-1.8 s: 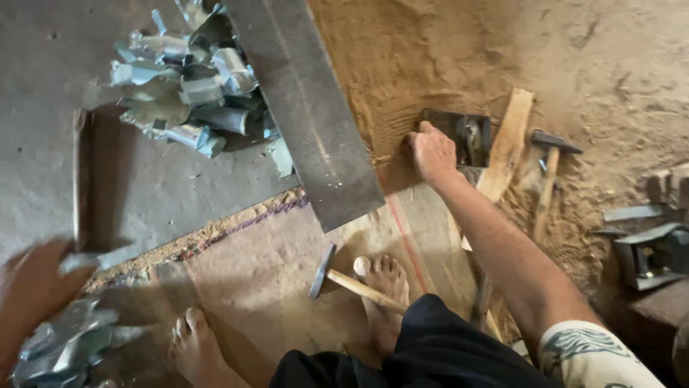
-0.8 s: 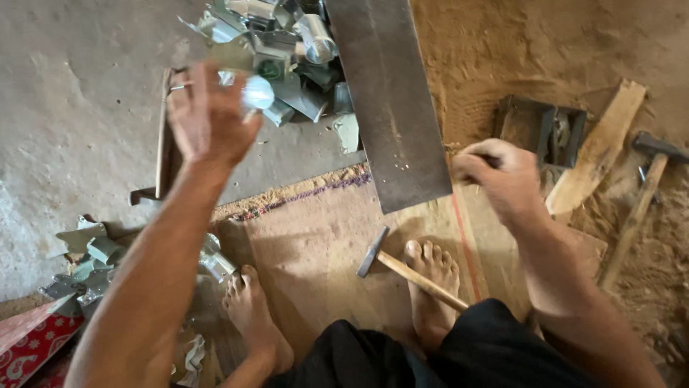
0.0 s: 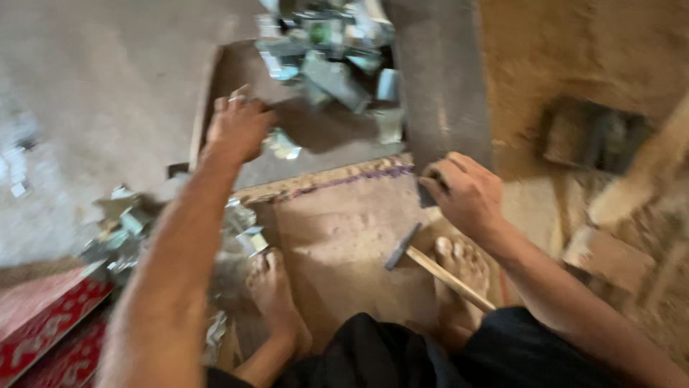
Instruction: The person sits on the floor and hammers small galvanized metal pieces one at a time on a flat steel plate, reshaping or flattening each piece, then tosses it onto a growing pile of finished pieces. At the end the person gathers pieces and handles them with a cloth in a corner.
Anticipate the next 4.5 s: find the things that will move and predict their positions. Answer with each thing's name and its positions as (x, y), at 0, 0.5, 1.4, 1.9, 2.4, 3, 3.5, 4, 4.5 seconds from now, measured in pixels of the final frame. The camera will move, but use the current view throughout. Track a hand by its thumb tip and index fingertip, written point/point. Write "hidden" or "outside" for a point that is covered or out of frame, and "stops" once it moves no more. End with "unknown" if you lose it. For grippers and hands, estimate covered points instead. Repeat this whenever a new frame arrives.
small wooden-handled hammer: (441, 275) (441, 275) (481, 241) (482, 213) (464, 207) (501, 211) (483, 204) (485, 215) (437, 271)
galvanized metal tube bracket: (280, 142) (281, 140) (393, 179) (395, 179) (395, 179) (396, 180) (386, 171) (408, 172) (232, 258)
left hand: (257, 133)/(272, 117) (314, 171)/(298, 143) (406, 192)/(406, 172) (403, 191)/(406, 171) (406, 193)/(405, 174) (405, 187)/(403, 172) (388, 184)/(379, 160) (422, 186)/(416, 154) (207, 276)/(218, 242)
right hand: (423, 179)/(431, 175) (438, 177)/(449, 176) (497, 275)/(507, 279) (494, 241)/(509, 246) (492, 240)/(511, 242) (517, 225)/(512, 233) (492, 217)/(500, 220) (493, 236)/(485, 212) (512, 199)/(519, 184)

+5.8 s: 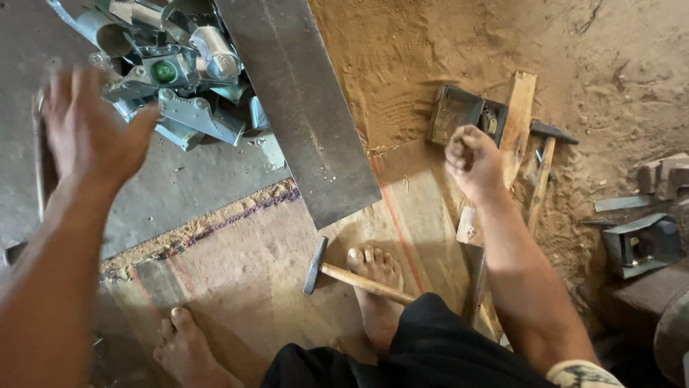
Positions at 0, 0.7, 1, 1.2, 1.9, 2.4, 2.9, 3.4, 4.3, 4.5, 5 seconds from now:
small wooden-handled hammer: (355, 280) (355, 280) (355, 280) (355, 280) (355, 280) (355, 280) (355, 272) (380, 242) (365, 196) (342, 204) (357, 200)
galvanized metal tube bracket: hidden (158, 86) (31, 110) outside (7, 240) (263, 195) (274, 200) (279, 197) stops
left hand: (159, 123)/(115, 84) (168, 128)/(113, 80) (86, 191)/(57, 180) (179, 308)/(174, 305) (229, 255)/(230, 230) (284, 203)/(275, 179) (292, 207)/(289, 184) (290, 202)/(290, 180) stops
right hand: (451, 124)/(443, 127) (423, 137)/(424, 141) (418, 132)/(417, 132) (419, 126)/(421, 121) (407, 166)/(413, 165) (307, 186)/(319, 176) (369, 286)/(389, 271) (398, 259)/(402, 259) (383, 224)/(397, 216) stops

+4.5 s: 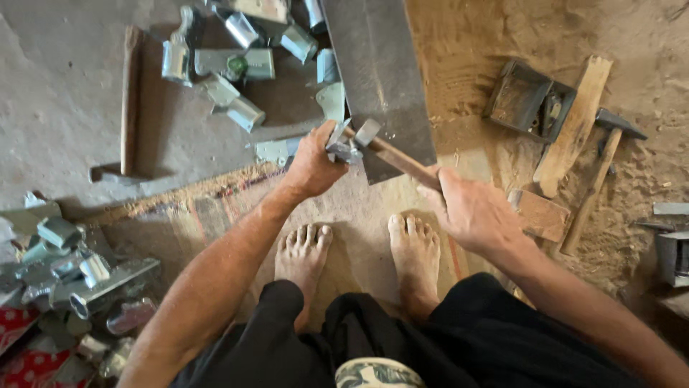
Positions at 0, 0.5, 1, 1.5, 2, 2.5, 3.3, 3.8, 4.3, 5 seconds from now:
small wooden-handled hammer: (401, 162) (417, 159) (403, 159) (463, 137) (452, 154) (439, 150) (398, 247) stops
galvanized metal tube bracket: (343, 144) (343, 146) (342, 144) (345, 143) (325, 112) (369, 125) (181, 201) stops
galvanized metal tube bracket: (234, 103) (234, 103) (234, 103) (234, 103) (234, 103) (234, 103) (234, 103) (153, 128) (164, 127) (322, 141)
left hand: (344, 161)/(347, 135) (343, 159)/(347, 135) (345, 158)/(345, 134) (343, 158)/(343, 134) (342, 143)/(328, 112) (371, 150)/(371, 115) (240, 137)/(229, 123) (190, 149)/(141, 136) (209, 157)/(204, 116) (335, 160)/(333, 137)
right hand: (430, 193)/(443, 184) (433, 188)/(446, 183) (427, 189)/(444, 184) (453, 168)/(456, 167) (455, 179)/(464, 186) (445, 179)/(454, 176) (428, 225)/(420, 222) (416, 211)/(416, 217) (410, 167)/(405, 168) (373, 144)/(385, 144)

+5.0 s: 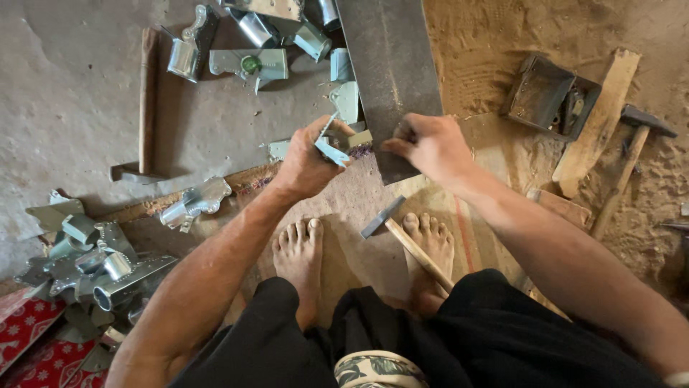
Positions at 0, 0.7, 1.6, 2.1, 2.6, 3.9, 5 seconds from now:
small wooden-handled hammer: (415, 251) (411, 244) (438, 171) (422, 161) (432, 157) (425, 220) (411, 251)
galvanized metal tube bracket: (336, 142) (358, 143) (360, 145) (360, 146) (359, 145) (306, 141) (73, 190)
galvanized metal tube bracket: (280, 150) (280, 150) (280, 150) (280, 150) (280, 150) hidden (185, 49)
left hand: (349, 161)/(348, 138) (367, 158)/(365, 140) (370, 160)/(363, 140) (370, 161)/(363, 139) (368, 159)/(362, 138) (322, 155)/(316, 121) (196, 80)/(193, 55)
right hand: (389, 145)/(401, 144) (409, 241)/(428, 236) (451, 195)/(465, 196) (445, 190)/(461, 186) (449, 181)/(452, 184) (428, 238)/(431, 230) (422, 177)/(422, 178)

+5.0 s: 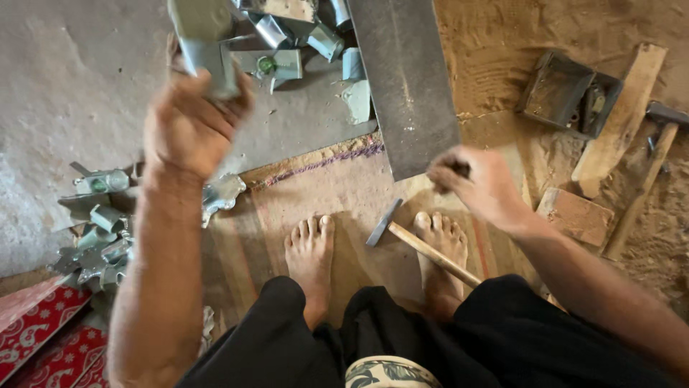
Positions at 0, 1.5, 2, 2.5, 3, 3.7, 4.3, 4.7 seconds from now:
small wooden-handled hammer: (423, 248) (454, 199) (460, 165) (449, 176) (434, 165) (474, 152) (483, 152) (454, 177)
galvanized metal tube bracket: (207, 45) (371, 149) (374, 149) (371, 150) (371, 149) (371, 148) (356, 124) (386, 135)
left hand: (217, 75)/(215, 53) (378, 162)/(376, 146) (375, 162)/(376, 144) (377, 161)/(375, 146) (374, 160)/(373, 142) (371, 158)/(368, 143) (373, 144)/(361, 110) (393, 154)/(391, 116)
right hand: (434, 174)/(435, 175) (471, 228)/(477, 227) (470, 195)/(481, 191) (457, 204)/(478, 199) (459, 200)/(479, 195) (485, 178)/(483, 174) (485, 183)/(491, 190) (458, 201)/(466, 192)

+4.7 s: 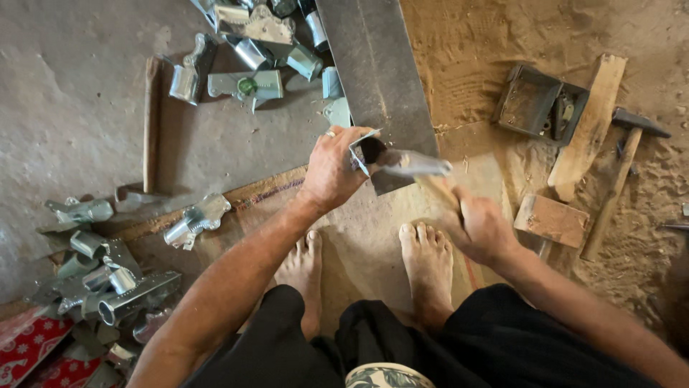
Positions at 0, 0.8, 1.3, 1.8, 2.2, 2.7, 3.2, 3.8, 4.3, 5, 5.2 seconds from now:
small wooden-handled hammer: (436, 189) (400, 254) stops
galvanized metal tube bracket: (367, 153) (211, 219) (201, 224) (173, 239) (167, 228) (163, 235) (159, 242) stops
galvanized metal tube bracket: (191, 72) (191, 72) (191, 72) (191, 72) (191, 72) (191, 72) (191, 72) (191, 72) (191, 61) (118, 144) (228, 148)
left hand: (376, 169)/(372, 134) (221, 235)/(194, 219) (216, 241)/(190, 224) (188, 266)/(155, 247) (175, 255)/(142, 234) (196, 218)/(176, 197) (177, 136)/(171, 106) (226, 143)/(223, 133) (211, 103)/(193, 60) (179, 226)/(221, 154) (225, 144)/(273, 129)
right hand: (441, 211)/(449, 201) (404, 182)/(411, 187) (403, 192)/(409, 194) (409, 200)/(408, 191) (410, 207)/(407, 194) (412, 216)/(404, 200) (338, 198)/(334, 186) (319, 167)/(330, 168) (329, 181)/(332, 183) (391, 164)/(392, 158) (371, 154)/(378, 150)

